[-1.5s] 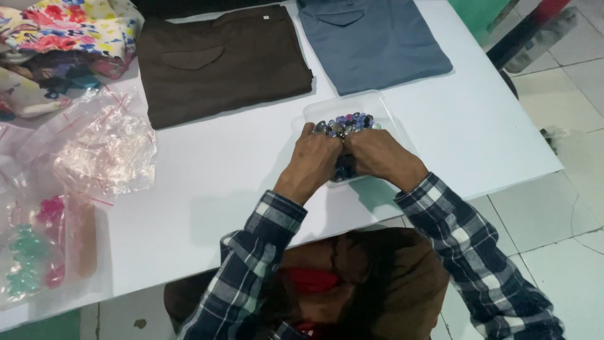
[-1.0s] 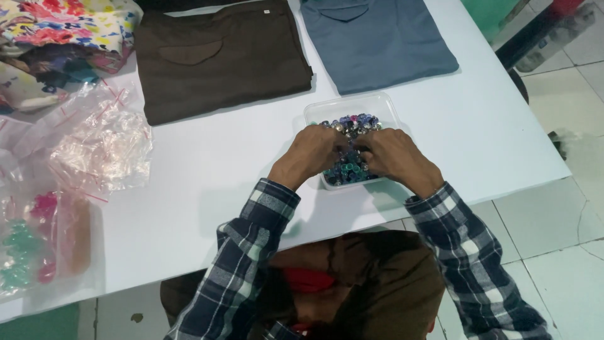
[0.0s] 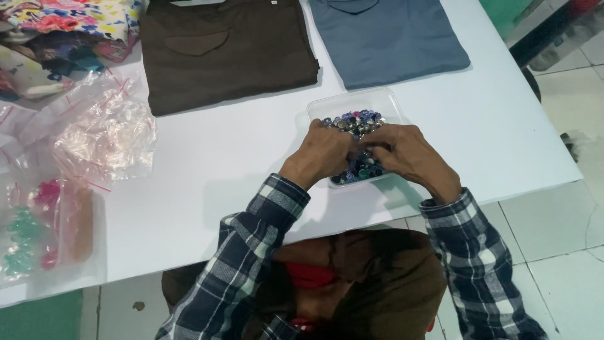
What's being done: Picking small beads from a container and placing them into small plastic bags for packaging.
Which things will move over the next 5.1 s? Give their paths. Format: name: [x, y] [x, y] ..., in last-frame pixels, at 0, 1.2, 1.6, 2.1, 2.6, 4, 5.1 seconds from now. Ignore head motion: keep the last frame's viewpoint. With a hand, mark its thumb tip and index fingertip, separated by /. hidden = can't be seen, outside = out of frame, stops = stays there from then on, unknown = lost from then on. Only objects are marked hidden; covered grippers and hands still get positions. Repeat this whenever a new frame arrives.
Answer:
bunch of small teal beads: hidden hidden [356, 140] hidden hidden hidden [249, 160]
left hand: [342, 161]/[347, 162] [342, 143]/[352, 132] [341, 146]/[348, 133] [354, 149]/[356, 136] [358, 149]/[355, 145] [350, 153]/[354, 142] [248, 166]/[244, 158]
right hand: [370, 149]/[357, 140] [366, 150]/[357, 138] [359, 150]/[357, 133] [360, 149]/[353, 135] [367, 157]/[352, 110] [358, 149]/[355, 133] [256, 160]/[254, 152]

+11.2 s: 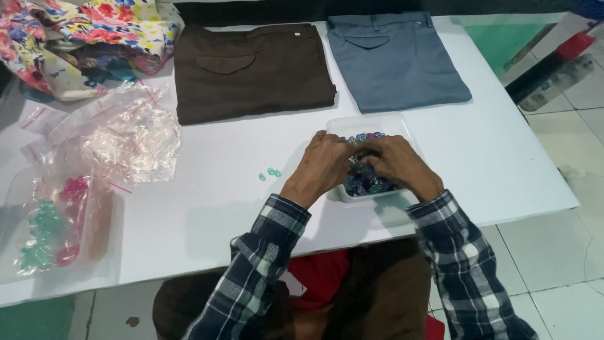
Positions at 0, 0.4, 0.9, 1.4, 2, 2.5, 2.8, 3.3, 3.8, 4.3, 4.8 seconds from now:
left hand: [347, 163]/[353, 157] [338, 157]/[348, 149] [343, 148]/[347, 150] [351, 143]/[353, 147] [352, 144]/[359, 136] [255, 177]/[252, 171] [257, 185]/[257, 172] [260, 186]/[258, 170] [261, 188]/[255, 172] [327, 152]/[332, 141] [335, 143]/[340, 139]
right hand: [361, 159]/[355, 150] [369, 143]/[368, 136] [370, 148]/[366, 137] [374, 149]/[366, 139] [366, 147]/[364, 133] [273, 182]/[272, 176] [271, 181]/[271, 169] [267, 182]/[267, 164] [266, 184]/[268, 165] [343, 141]/[334, 137] [346, 151]/[350, 141]

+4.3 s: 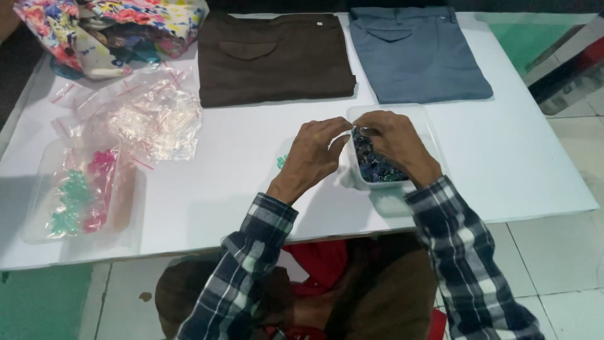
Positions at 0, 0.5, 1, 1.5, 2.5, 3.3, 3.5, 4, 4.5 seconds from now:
left hand: [349, 139]/[355, 128] [355, 132]/[360, 129] [361, 129]/[373, 130] [374, 132]/[375, 136] [378, 130]/[383, 135] [396, 139]/[397, 129] [393, 142]/[399, 130] [391, 143]/[398, 122] [379, 137]/[385, 132]
right hand: [364, 131]/[356, 126] [365, 142]/[369, 133] [388, 139]/[380, 136] [397, 154]/[389, 150] [392, 159]/[385, 154] [398, 138]/[397, 125] [397, 140]/[396, 123] [395, 138]/[399, 120] [391, 165]/[386, 160]

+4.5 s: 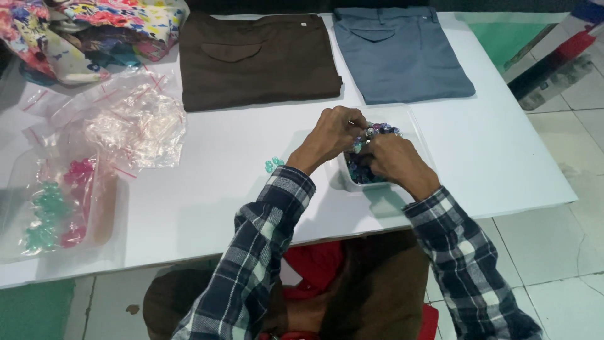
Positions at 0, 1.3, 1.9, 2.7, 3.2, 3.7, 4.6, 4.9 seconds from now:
left hand: [361, 135]/[368, 130] [366, 129]/[371, 117] [258, 166]/[257, 158] [268, 176]/[265, 160] [265, 175]/[265, 157] [263, 173]/[267, 158] [267, 176]/[267, 158] [270, 171]/[264, 154]
right hand: [374, 163]/[369, 158] [378, 122]/[374, 117] [284, 177]/[284, 168] [277, 175]/[281, 153] [277, 175]/[277, 154] [274, 174]/[278, 157] [275, 176]/[278, 157] [282, 169]/[286, 151]

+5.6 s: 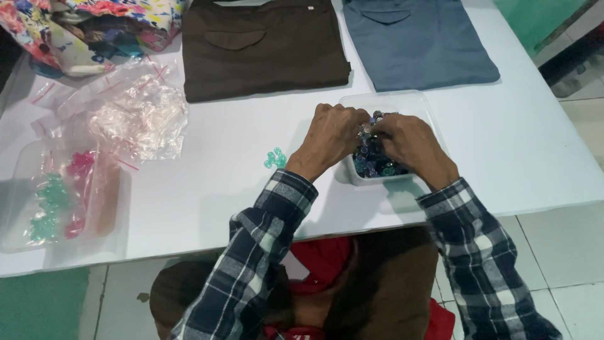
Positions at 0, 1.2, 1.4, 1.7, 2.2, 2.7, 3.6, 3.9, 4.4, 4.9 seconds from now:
left hand: [353, 132]/[366, 124] [360, 120]/[362, 116] [313, 122]/[310, 113] [259, 170]/[256, 160] [265, 178]/[263, 166] [265, 174]/[261, 157] [210, 156]/[203, 141] [178, 149]/[156, 135] [174, 149]/[161, 139] [174, 155]/[168, 134]
right hand: [381, 136]/[372, 130] [358, 119]/[356, 111] [331, 128]/[326, 115] [282, 168]/[285, 156] [276, 176]/[279, 157] [274, 174]/[279, 150] [263, 176]/[262, 157] [178, 158]/[166, 144] [182, 116]/[184, 116] [177, 105]/[177, 103]

